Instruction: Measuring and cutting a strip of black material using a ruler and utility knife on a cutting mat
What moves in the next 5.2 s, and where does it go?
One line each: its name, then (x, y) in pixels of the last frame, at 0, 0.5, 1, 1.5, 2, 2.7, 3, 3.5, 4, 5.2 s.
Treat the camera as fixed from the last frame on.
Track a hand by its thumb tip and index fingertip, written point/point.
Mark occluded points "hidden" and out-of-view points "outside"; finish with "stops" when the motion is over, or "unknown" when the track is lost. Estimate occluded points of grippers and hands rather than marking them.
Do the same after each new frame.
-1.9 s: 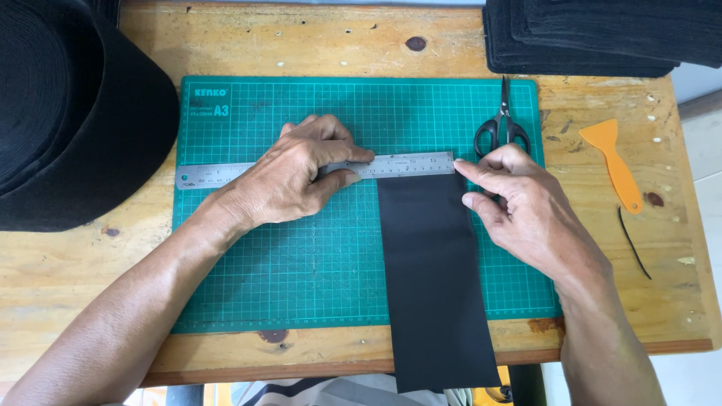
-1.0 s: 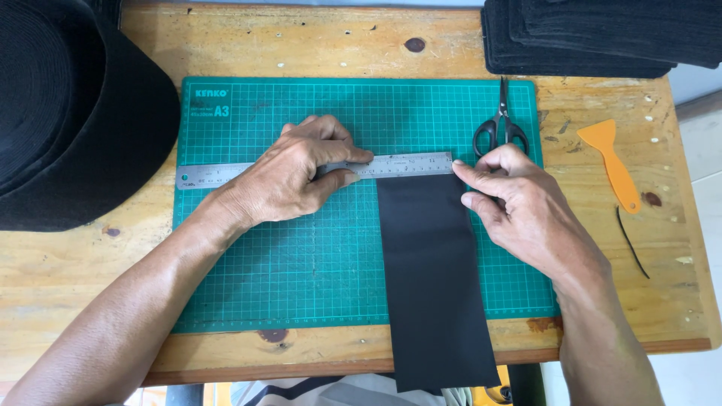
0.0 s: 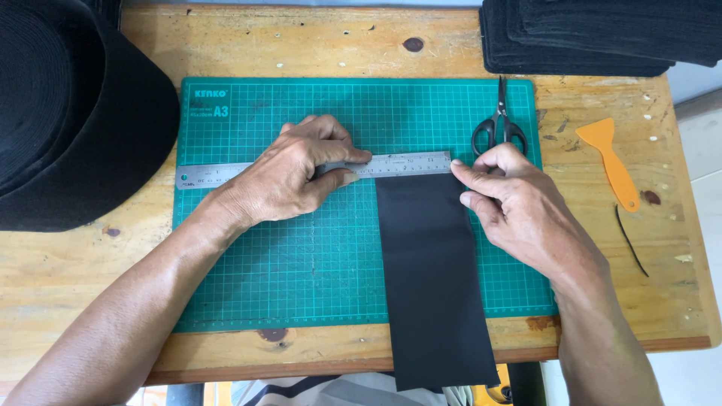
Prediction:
steel ruler: (314, 170) (314, 170) (314, 170) (315, 171) (315, 169) (312, 169) (311, 169) (313, 169) (319, 169) (335, 165)
red utility knife: hidden hidden hidden hidden hidden (560, 244) (554, 245) (539, 249) (550, 228) (503, 87)
left hand: (352, 181)/(369, 161) (352, 181)/(370, 161) (352, 180)/(370, 161) (354, 171)/(386, 169) (401, 175)/(431, 183) (409, 171)/(431, 183) (414, 169)/(431, 181) (412, 172)/(430, 184) (412, 174)/(432, 184) (437, 199)/(451, 176)
right hand: (466, 195)/(454, 166) (468, 197)/(450, 142) (475, 197)/(441, 172) (476, 197)/(439, 171) (478, 193)/(442, 169) (539, 229)/(560, 222) (540, 219)/(530, 214) (580, 232)/(535, 206) (578, 216)/(578, 199) (474, 130)/(495, 56)

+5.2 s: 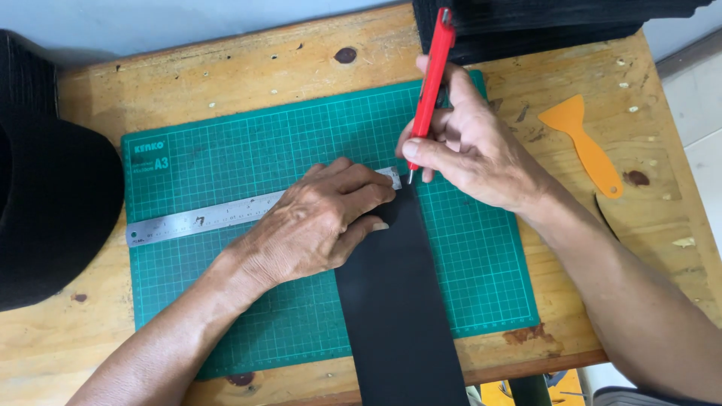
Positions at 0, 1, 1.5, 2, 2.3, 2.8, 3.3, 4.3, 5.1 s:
red utility knife: (430, 92) (411, 98) (402, 99) (395, 100) (397, 97) (403, 91) (409, 93) (399, 100) (407, 89)
right hand: (406, 145)/(417, 60) (395, 146)/(411, 42) (389, 152)/(400, 49) (391, 155)/(374, 90) (391, 155)/(377, 87) (393, 150)/(383, 81) (400, 152)/(386, 85) (393, 160)/(376, 96) (394, 151)/(386, 90)

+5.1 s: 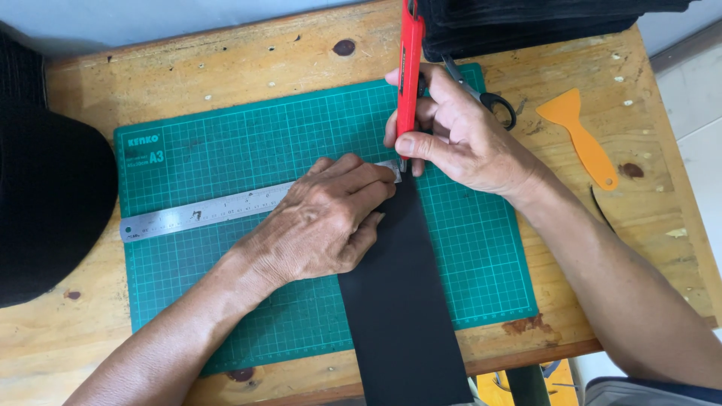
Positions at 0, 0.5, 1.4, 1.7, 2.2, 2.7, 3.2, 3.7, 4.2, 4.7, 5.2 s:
red utility knife: (408, 79) (408, 89) (397, 84) (403, 80) (397, 86) (400, 87) (399, 88) (393, 85) (396, 73) (397, 84) (386, 88)
right hand: (395, 142)/(387, 80) (399, 148)/(384, 87) (394, 150)/(382, 89) (396, 140)/(382, 79) (397, 151)/(379, 89) (398, 152)/(381, 91) (399, 153)/(381, 92) (395, 153)/(378, 89) (392, 139)/(381, 78) (397, 151)/(381, 91) (391, 152)/(374, 90)

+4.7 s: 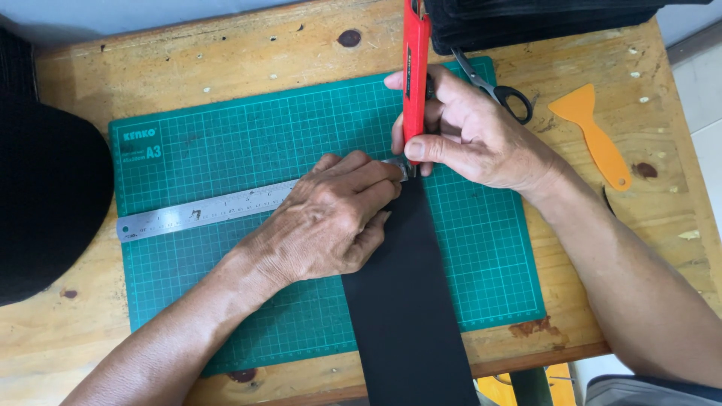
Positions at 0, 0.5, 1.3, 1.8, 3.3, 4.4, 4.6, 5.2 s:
steel ruler: (263, 198) (262, 199) (258, 202) (249, 207) (254, 194) (155, 191) (174, 198) (287, 207)
black material strip: (402, 294) (402, 294) (402, 294) (402, 294) (397, 296) (542, 157) (478, 176) (351, 176)
red utility knife: (415, 81) (405, 85) (458, 78) (456, 139) (493, 183) stops
left hand: (381, 212)/(394, 194) (374, 215)/(398, 192) (367, 215)/(396, 194) (359, 216)/(390, 201) (349, 179)/(341, 154) (136, 45)/(113, 15) (163, 59)/(137, 25) (263, 113)/(240, 60)
right hand: (405, 149)/(388, 85) (399, 150)/(382, 84) (431, 141)/(441, 62) (429, 186)/(428, 142) (417, 171)/(415, 168) (666, 129)/(687, 49) (572, 138)/(581, 54) (387, 111)/(405, 99)

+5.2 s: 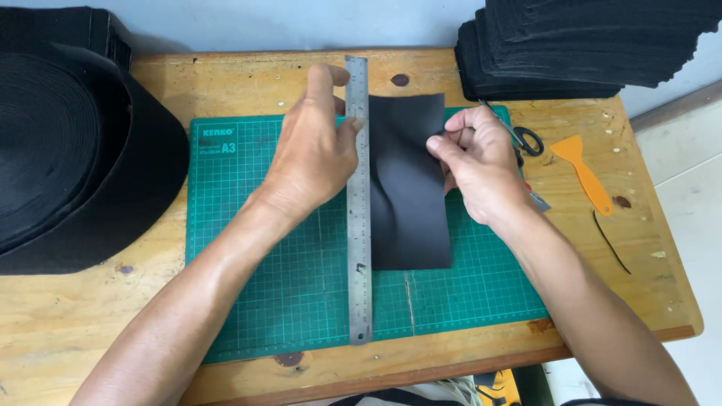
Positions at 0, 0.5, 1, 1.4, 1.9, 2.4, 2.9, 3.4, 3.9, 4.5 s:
steel ruler: (359, 201) (380, 221) (409, 239) (417, 238) (423, 233) stops
black material strip: (404, 184) (387, 204) (400, 209) (403, 210) stops
left hand: (353, 122)/(345, 81) (382, 145)/(382, 127) (405, 184)/(404, 145) (414, 203)/(411, 148) (419, 197)/(412, 143) (428, 243)/(420, 163) (434, 283)/(429, 167) (446, 281)/(430, 168) (430, 276)/(423, 167) (432, 255)/(419, 176)
right hand: (435, 136)/(448, 128) (431, 158)/(435, 148) (439, 153)/(445, 139) (439, 170)/(440, 144) (442, 163)/(442, 141) (449, 308)/(452, 291) (466, 287)/(459, 294) (456, 289)/(455, 290) (452, 289)/(457, 292) (438, 129)/(437, 114)

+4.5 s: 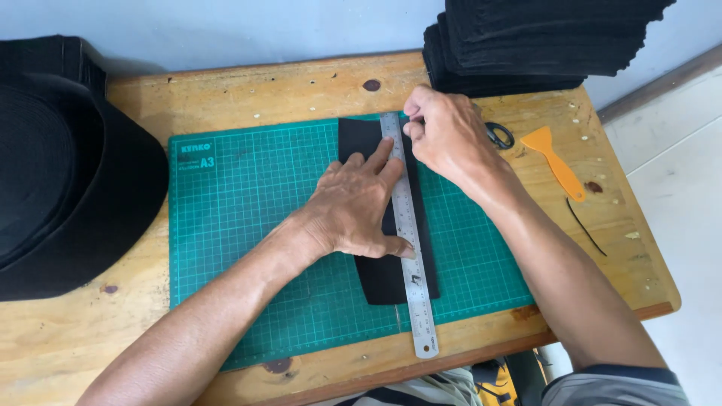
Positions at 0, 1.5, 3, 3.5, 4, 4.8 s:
left hand: (411, 252)/(395, 177) (412, 248)/(395, 179) (416, 275)/(399, 177) stops
right hand: (411, 131)/(410, 117) (399, 128)/(397, 125) (448, 296)/(432, 288) (442, 282)/(440, 281) (443, 283)/(442, 283) (439, 279)/(447, 287)

